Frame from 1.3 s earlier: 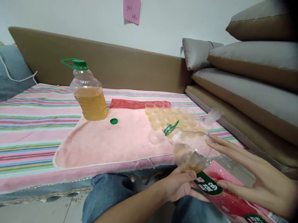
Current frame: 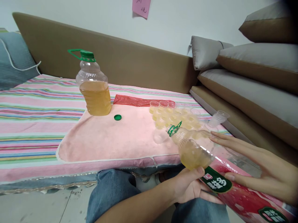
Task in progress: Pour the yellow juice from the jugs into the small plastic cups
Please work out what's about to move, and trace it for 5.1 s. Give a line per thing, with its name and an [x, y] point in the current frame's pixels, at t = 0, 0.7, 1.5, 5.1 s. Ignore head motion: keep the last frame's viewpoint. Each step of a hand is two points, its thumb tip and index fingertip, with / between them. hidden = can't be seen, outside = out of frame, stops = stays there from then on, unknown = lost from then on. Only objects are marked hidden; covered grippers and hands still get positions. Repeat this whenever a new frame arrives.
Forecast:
open clear juice jug with pink label: [221, 172] [219, 171] [219, 171] [212, 161]
left hand: [203, 170]/[220, 168] [202, 170]/[220, 169] [202, 170]/[221, 168] [197, 160]/[201, 155]
right hand: [224, 171]/[212, 138] [224, 169]/[210, 137] [224, 170]/[210, 138] [219, 175]/[219, 129]

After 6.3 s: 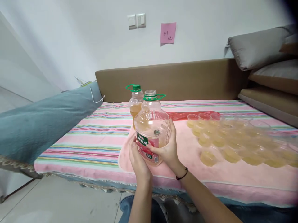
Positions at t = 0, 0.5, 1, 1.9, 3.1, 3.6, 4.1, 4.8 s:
open clear juice jug with pink label: [152, 131] [141, 128] stops
small clear plastic cup: [208, 157] [208, 157] [208, 157] [212, 153] [215, 149] stops
right hand: [147, 145]/[170, 119] [137, 145]/[153, 127] [169, 153]/[172, 132] [225, 159]/[218, 153] [227, 158]/[221, 148] outside unknown

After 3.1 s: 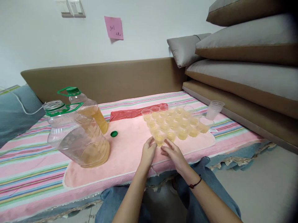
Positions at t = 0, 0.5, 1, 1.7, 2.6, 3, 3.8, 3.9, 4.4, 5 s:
open clear juice jug with pink label: [79, 139] [79, 139] [79, 139] [79, 139] [79, 139] [79, 139] [82, 143] [79, 145] [116, 155] [183, 170]
small clear plastic cup: [215, 109] [215, 109] [215, 101] [215, 86] [138, 147] [137, 151] stops
left hand: [159, 143]/[161, 135] [152, 138]/[150, 134] [144, 131]/[142, 131] [139, 134]/[137, 132] [111, 153]/[113, 148] [82, 167]/[85, 160] [49, 166]/[61, 157] [44, 168]/[57, 158] [73, 179]/[91, 152] [157, 196]/[172, 161]
right hand: [161, 146]/[162, 137] [211, 123]/[209, 121] unknown

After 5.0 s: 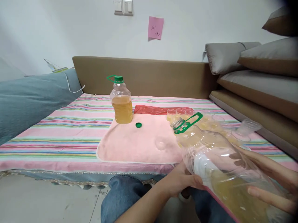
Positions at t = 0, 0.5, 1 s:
open clear juice jug with pink label: [223, 170] [234, 172] [230, 168]
left hand: [207, 183]/[210, 159] [199, 160]/[192, 140] [190, 150]/[199, 143]
right hand: [243, 180]/[236, 150] [247, 178]/[242, 147] unknown

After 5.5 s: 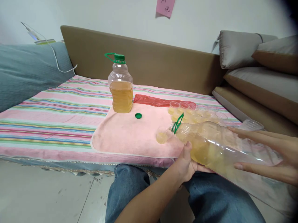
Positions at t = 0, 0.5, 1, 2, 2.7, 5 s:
open clear juice jug with pink label: [228, 156] [228, 156] [232, 153] [115, 105] [117, 105] [117, 105]
small clear plastic cup: [162, 136] [162, 136] [162, 136] [162, 136] hidden [159, 106]
left hand: [187, 141]/[206, 142] [186, 137]/[199, 139] [197, 152]/[192, 130] [102, 121]/[99, 118] [98, 124]/[94, 117] [164, 107]/[156, 98]

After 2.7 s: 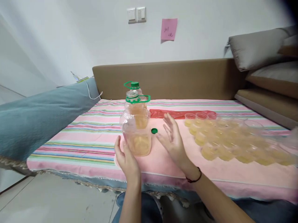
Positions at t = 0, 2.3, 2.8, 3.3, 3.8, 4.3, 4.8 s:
left hand: [123, 143]/[119, 136] [180, 119]/[170, 110] [179, 119]/[169, 110] [178, 121]/[167, 113] [186, 137]/[180, 135] [183, 134]/[186, 144] [177, 128]/[180, 137]

